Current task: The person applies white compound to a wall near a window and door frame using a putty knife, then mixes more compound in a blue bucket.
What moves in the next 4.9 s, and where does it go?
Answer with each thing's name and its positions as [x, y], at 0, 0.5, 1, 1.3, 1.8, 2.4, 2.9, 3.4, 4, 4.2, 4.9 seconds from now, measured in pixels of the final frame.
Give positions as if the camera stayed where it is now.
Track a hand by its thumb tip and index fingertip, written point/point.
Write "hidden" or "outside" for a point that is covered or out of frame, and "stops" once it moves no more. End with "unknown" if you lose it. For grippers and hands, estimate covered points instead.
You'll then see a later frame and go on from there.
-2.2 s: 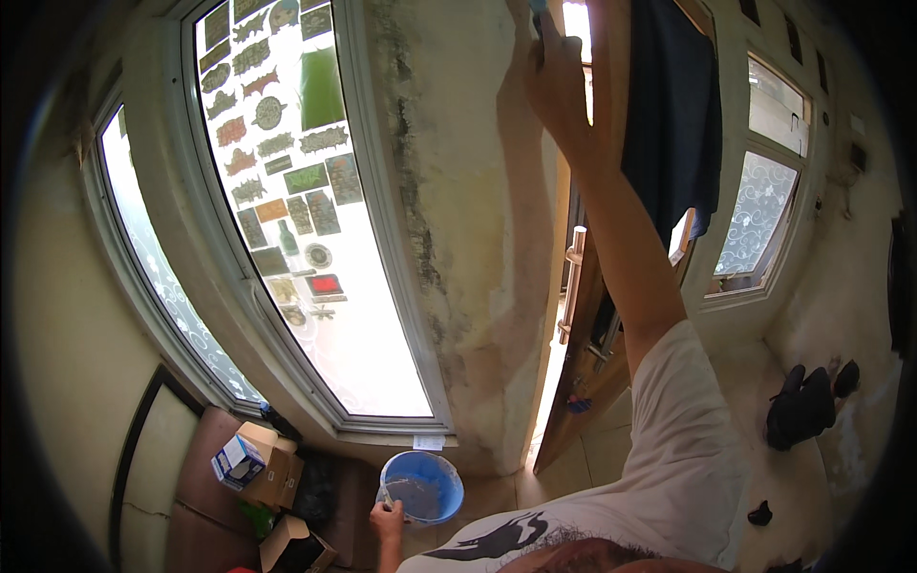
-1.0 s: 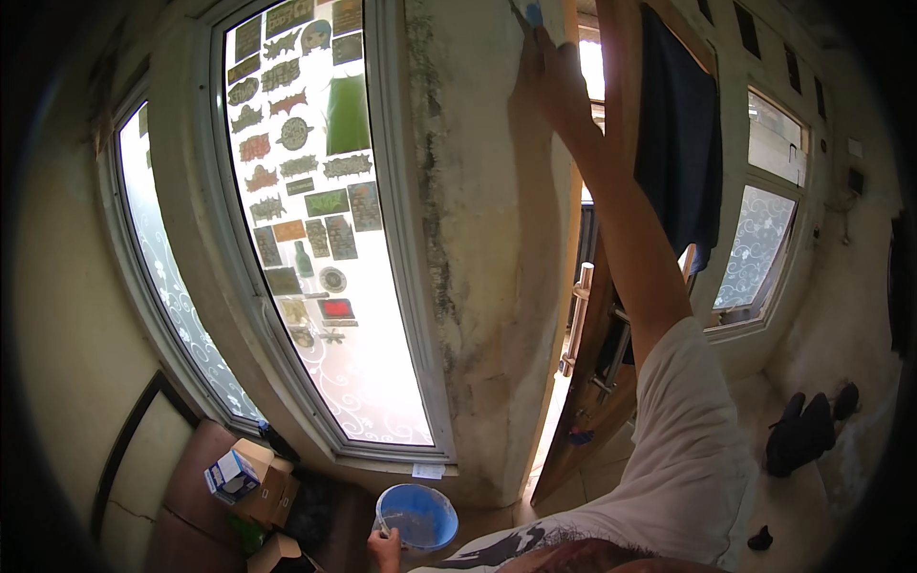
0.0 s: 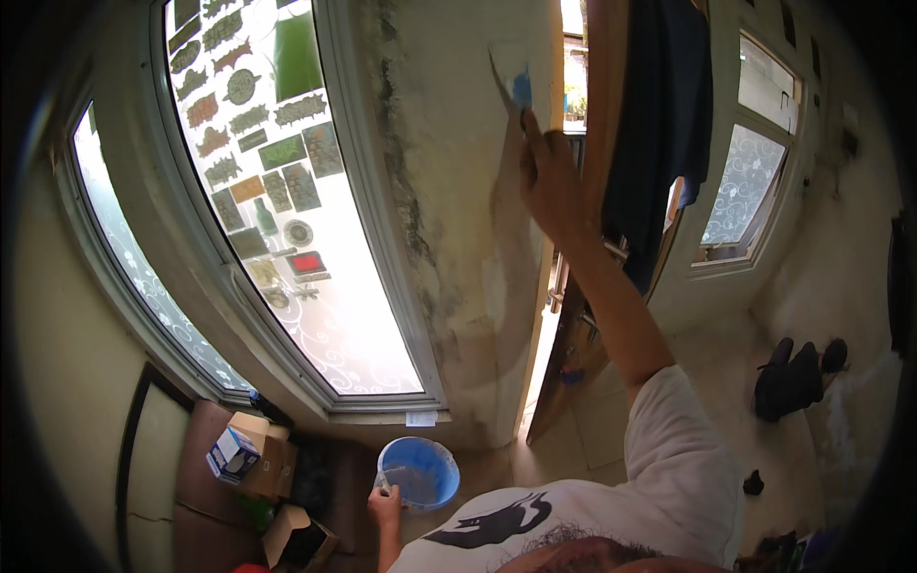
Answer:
blue plastic bucket: [418, 473] [416, 471] [421, 475] [424, 473] [423, 473] [415, 471] [414, 456] [387, 459] [382, 450] [381, 451] [370, 449]
putty knife with blue neck: [521, 95] [544, 185] [515, 190] [509, 272] [505, 259] [482, 325] [382, 226] [411, 253] [438, 311] [439, 294] outside
left hand: [394, 487]/[389, 496] [392, 486]/[388, 496] [396, 489]/[392, 499] [398, 489]/[392, 500] [399, 490]/[393, 500] [399, 489]/[397, 501] [392, 473]/[388, 485] [367, 470]/[364, 477] [362, 458]/[358, 456] [364, 458]/[360, 456] [358, 463]/[354, 467]
right hand: [526, 151]/[531, 114] [543, 229]/[557, 195] [518, 238]/[526, 205] [509, 313]/[517, 281] [501, 304]/[511, 274] [503, 343]/[505, 325] [418, 247]/[426, 225] [434, 284]/[441, 270] [444, 343]/[441, 342] [445, 328]/[443, 327] outside

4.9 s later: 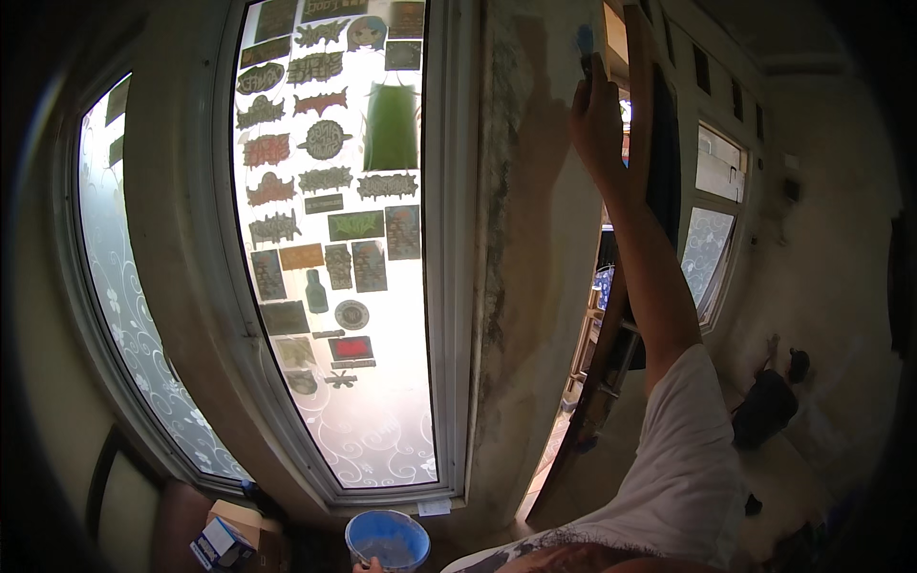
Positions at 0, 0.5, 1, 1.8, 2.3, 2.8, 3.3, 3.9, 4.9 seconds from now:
blue plastic bucket: [387, 541] [379, 541] [387, 533] [371, 551] [380, 546] [390, 546] [375, 515] [367, 531] [367, 515]
putty knife with blue neck: [586, 46] [608, 27] [626, 40] [600, 13] outside [585, 129] [400, 462] [346, 500] [371, 508]
left hand: [378, 556]/[370, 560] [375, 558]/[371, 564] [379, 551]/[375, 556] outside [382, 569]/outside [384, 565]/[380, 572] [349, 538]/[350, 552] [347, 556]/[350, 568] [351, 544]/[358, 556]
right hand: [580, 83]/[596, 57] [606, 50]/[610, 57] [628, 65]/[630, 53] outside [589, 3]/outside [581, 143]/[574, 121] [435, 449]/[427, 444] [376, 498]/[370, 495] [397, 500]/[374, 497]

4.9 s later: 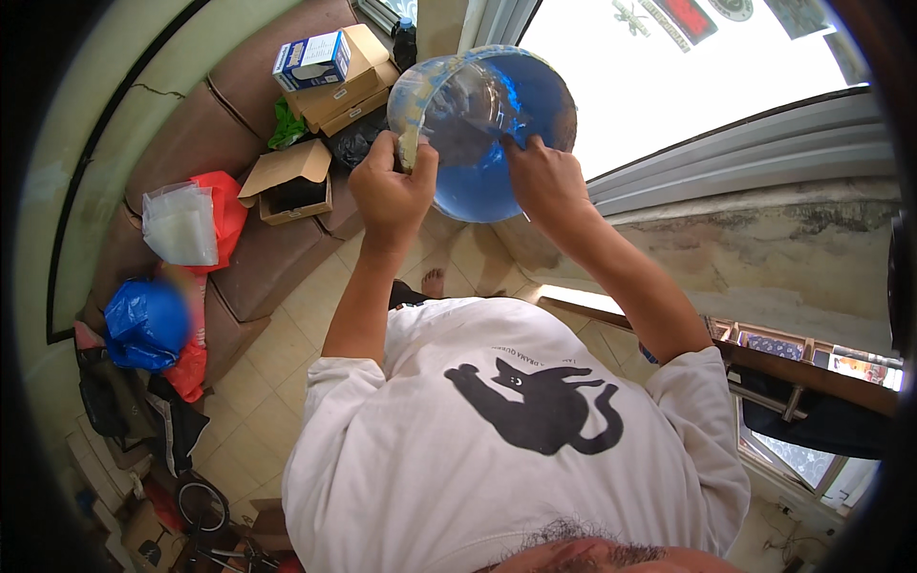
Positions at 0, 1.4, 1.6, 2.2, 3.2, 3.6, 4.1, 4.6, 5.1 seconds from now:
blue plastic bucket: [483, 132] [469, 140] [466, 140] [460, 142] [479, 137] [479, 132] stops
putty knife with blue neck: [494, 135] [460, 153] [477, 153] [468, 150] [459, 152] [472, 148] [482, 151] [471, 147] [487, 147]
left hand: [423, 137]/[411, 156] [403, 148]/[390, 171] [392, 151]/[382, 173] [389, 155]/[378, 177] [412, 148]/[397, 171] [410, 141]/[398, 166] [404, 144]/[390, 167] [412, 141]/[398, 162] [413, 136]/[399, 157]
right hand: [526, 160]/[511, 131] [482, 162]/[480, 163] [499, 164]/[502, 170] [484, 176]/[477, 156] [478, 167]/[477, 165] [493, 160]/[494, 159] [506, 164]/[497, 154] [495, 157]/[489, 146] [505, 159]/[506, 155]

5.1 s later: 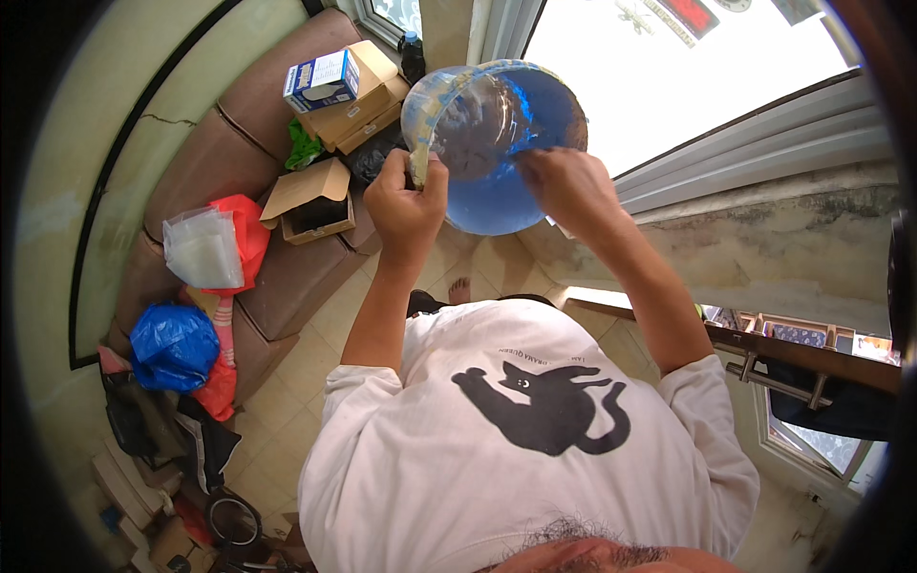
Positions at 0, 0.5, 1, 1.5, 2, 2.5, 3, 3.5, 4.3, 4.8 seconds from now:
blue plastic bucket: [494, 145] [496, 151] [501, 152] [499, 158] [500, 161] [482, 144] [483, 166] [482, 180] [487, 191] [495, 196]
putty knife with blue neck: [506, 159] [495, 154] [481, 157] [470, 163] [487, 157] [535, 154] [721, 105] hidden hidden hidden
left hand: [433, 155]/[421, 176] [438, 158]/[423, 182] [433, 163]/[422, 186] [429, 168]/[418, 192] [437, 166]/[423, 188] [421, 149]/[418, 149] [450, 172]/[440, 182] [456, 188]/[447, 196] [464, 204]/[451, 212] [472, 204]/[455, 211]
right hand: [525, 170]/[525, 166] [521, 164]/[513, 158] [503, 169]/[500, 165] [490, 167]/[485, 162] [514, 157]/[506, 171] [581, 174]/[567, 177] [753, 183]/[731, 178] unknown

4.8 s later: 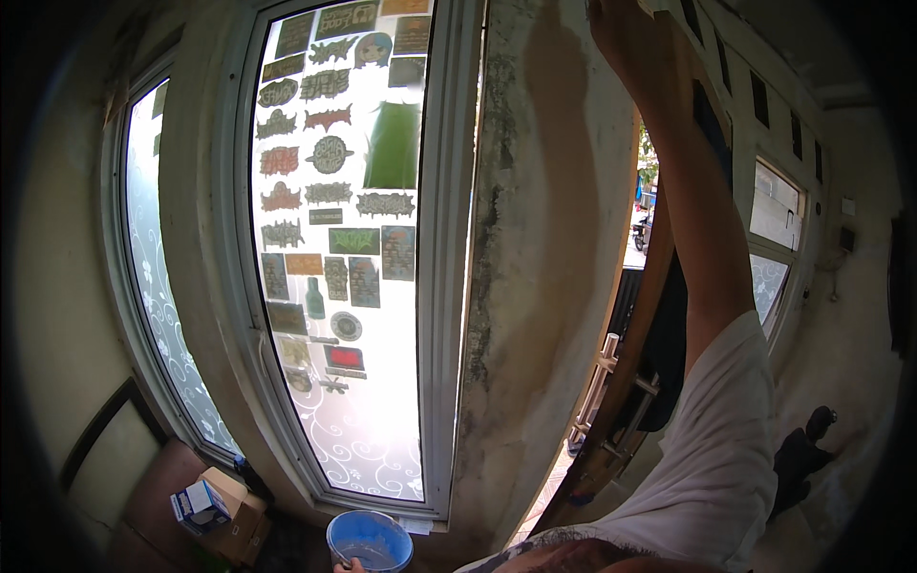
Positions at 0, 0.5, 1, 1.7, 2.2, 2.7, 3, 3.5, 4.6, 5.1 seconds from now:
putty knife with blue neck: [581, 4] [588, 13] [597, 23] [578, 26] [607, 20] [634, 25] hidden hidden [623, 27] [614, 35]
right hand: outside [606, 33]/[603, 17] [606, 51]/[606, 33] [591, 58]/[588, 35] [618, 20]/[607, 21] [651, 44]/[641, 46] [615, 21]/[610, 29] [628, 5]/[625, 14] [631, 47]/[629, 27] [626, 75]/[625, 52]

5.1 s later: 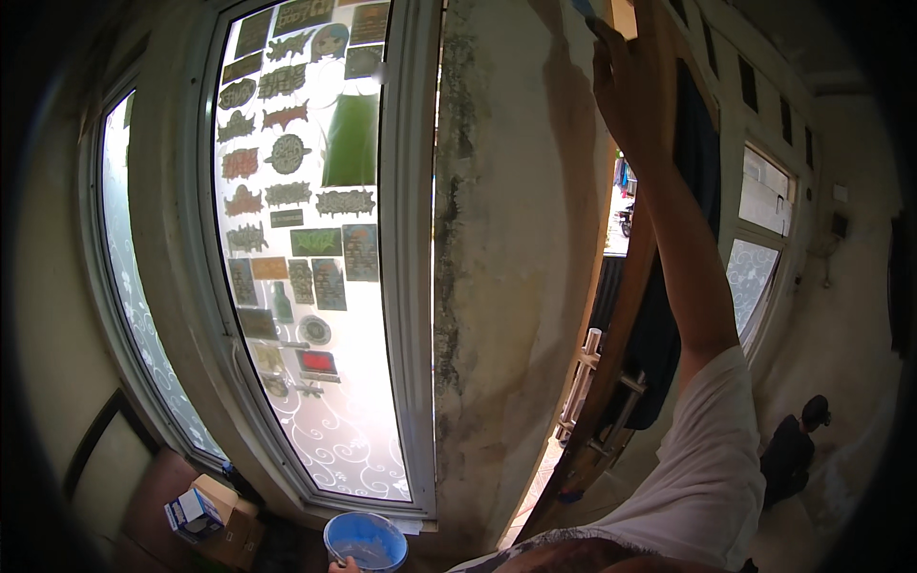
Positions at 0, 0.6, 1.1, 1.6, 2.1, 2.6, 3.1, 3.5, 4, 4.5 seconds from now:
putty knife with blue neck: [585, 10] [580, 15] [563, 34] [571, 29] [578, 16] [586, 2] outside outside outside hidden
right hand: [599, 52]/[597, 28] [597, 59]/[594, 37] [590, 76]/[584, 54] [595, 69]/[587, 47] outside [598, 42]/[597, 26] outside outside [552, 24]/[557, 6] outside

